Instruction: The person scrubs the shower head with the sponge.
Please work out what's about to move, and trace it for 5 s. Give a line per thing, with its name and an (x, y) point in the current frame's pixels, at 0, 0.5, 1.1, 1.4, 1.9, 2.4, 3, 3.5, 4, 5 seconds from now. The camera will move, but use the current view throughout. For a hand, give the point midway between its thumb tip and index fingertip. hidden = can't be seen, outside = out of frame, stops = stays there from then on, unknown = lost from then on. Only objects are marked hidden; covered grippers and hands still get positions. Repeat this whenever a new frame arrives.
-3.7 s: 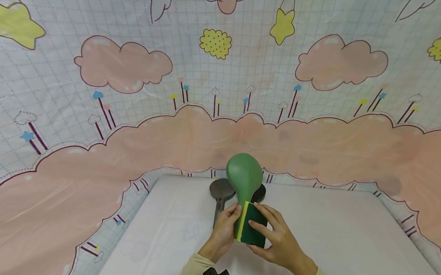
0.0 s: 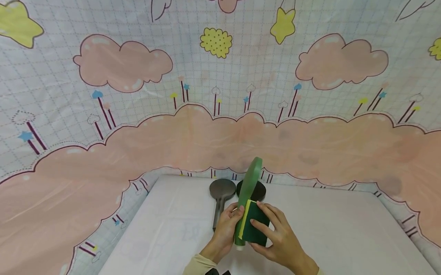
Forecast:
green shower head: (247, 190) (249, 192) (249, 196) (249, 197) (249, 198) (251, 199) (254, 199) (253, 202) (254, 203) (257, 197)
green and yellow sponge: (254, 223) (255, 222) (263, 212) (266, 206) (267, 198) (271, 193) (277, 189) (270, 189) (267, 186) (285, 180)
left hand: (241, 204) (241, 205) (242, 209) (243, 210) (243, 211) (247, 211) (250, 209) (251, 209) (250, 208) (247, 208)
right hand: (244, 232) (246, 230) (254, 220) (257, 215) (260, 206) (265, 202) (268, 197) (261, 198) (258, 194) (274, 186)

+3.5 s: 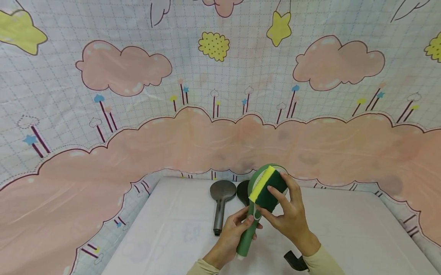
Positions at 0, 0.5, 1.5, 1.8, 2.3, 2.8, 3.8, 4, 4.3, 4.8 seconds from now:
green shower head: (253, 202) (253, 204) (256, 198) (255, 196) (252, 195) (252, 195) (254, 189) stops
green and yellow sponge: (268, 189) (266, 186) (283, 180) (281, 183) (275, 191) (271, 197) (257, 221) (258, 219) (258, 218) (253, 226)
left hand: (251, 209) (249, 209) (247, 209) (245, 206) (243, 205) (245, 205) (245, 200) (244, 200) (243, 199) (241, 198)
right hand: (260, 198) (257, 194) (273, 186) (272, 190) (264, 198) (261, 205) (249, 230) (250, 227) (249, 227) (246, 236)

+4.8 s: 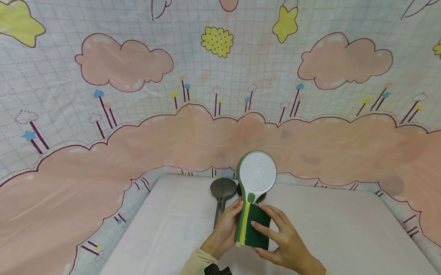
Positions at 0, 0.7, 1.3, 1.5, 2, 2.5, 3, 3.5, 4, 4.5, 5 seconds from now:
green shower head: (254, 187) (255, 192) (252, 193) (253, 193) (254, 193) (255, 194) (258, 194) (272, 196) (283, 199) (286, 203) (285, 203)
green and yellow sponge: (254, 225) (261, 220) (257, 228) (258, 228) (260, 225) (263, 223) (283, 214) (305, 209) (317, 212) (323, 216) (330, 219)
left hand: (242, 197) (243, 197) (239, 196) (241, 199) (242, 202) (241, 202) (247, 200) (263, 201) (276, 204) (282, 208) (282, 211)
right hand: (247, 235) (252, 230) (249, 239) (249, 237) (252, 234) (255, 231) (274, 220) (295, 216) (308, 217) (312, 221) (317, 223)

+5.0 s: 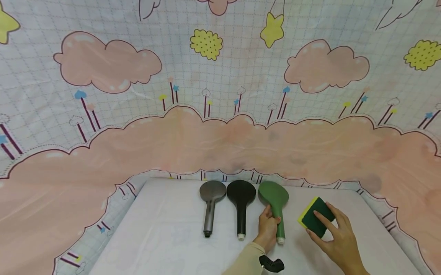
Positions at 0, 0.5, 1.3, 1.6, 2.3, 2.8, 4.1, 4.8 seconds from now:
green and yellow sponge: (317, 218) (317, 219) (309, 208) (304, 203) (289, 201) (281, 201) stops
left hand: (271, 212) (273, 214) (268, 216) (258, 214) (233, 209) (236, 210) stops
right hand: (305, 222) (304, 224) (298, 214) (295, 209) (278, 206) (270, 206) (273, 209) (269, 209)

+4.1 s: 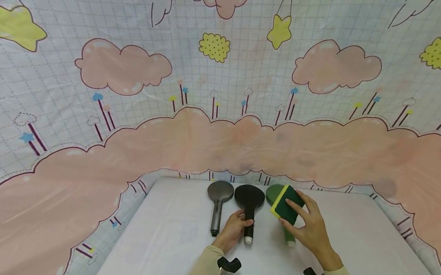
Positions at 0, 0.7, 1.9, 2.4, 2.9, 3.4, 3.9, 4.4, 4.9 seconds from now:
green and yellow sponge: (288, 205) (285, 204) (275, 200) (270, 202) (263, 207) (275, 201) (284, 197) (274, 204) (272, 208)
right hand: (279, 210) (275, 209) (266, 205) (260, 207) (254, 212) (266, 205) (274, 201) (265, 209) (263, 213)

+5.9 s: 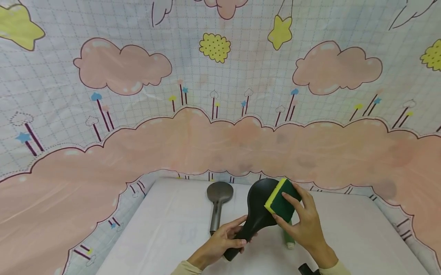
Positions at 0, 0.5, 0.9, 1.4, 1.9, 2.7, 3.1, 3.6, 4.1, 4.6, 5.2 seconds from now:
black shower head: (258, 214) (252, 211) (255, 217) (258, 217) (257, 215) (255, 216) (257, 214) (256, 212) (251, 208) stops
green and yellow sponge: (283, 200) (270, 209) (276, 205) (286, 198) (278, 201) (271, 202) (279, 198) (275, 201) (271, 204) (276, 204) (278, 200)
right hand: (274, 205) (261, 214) (267, 210) (277, 201) (269, 206) (263, 208) (270, 203) (268, 206) (265, 211) (266, 210) (269, 205)

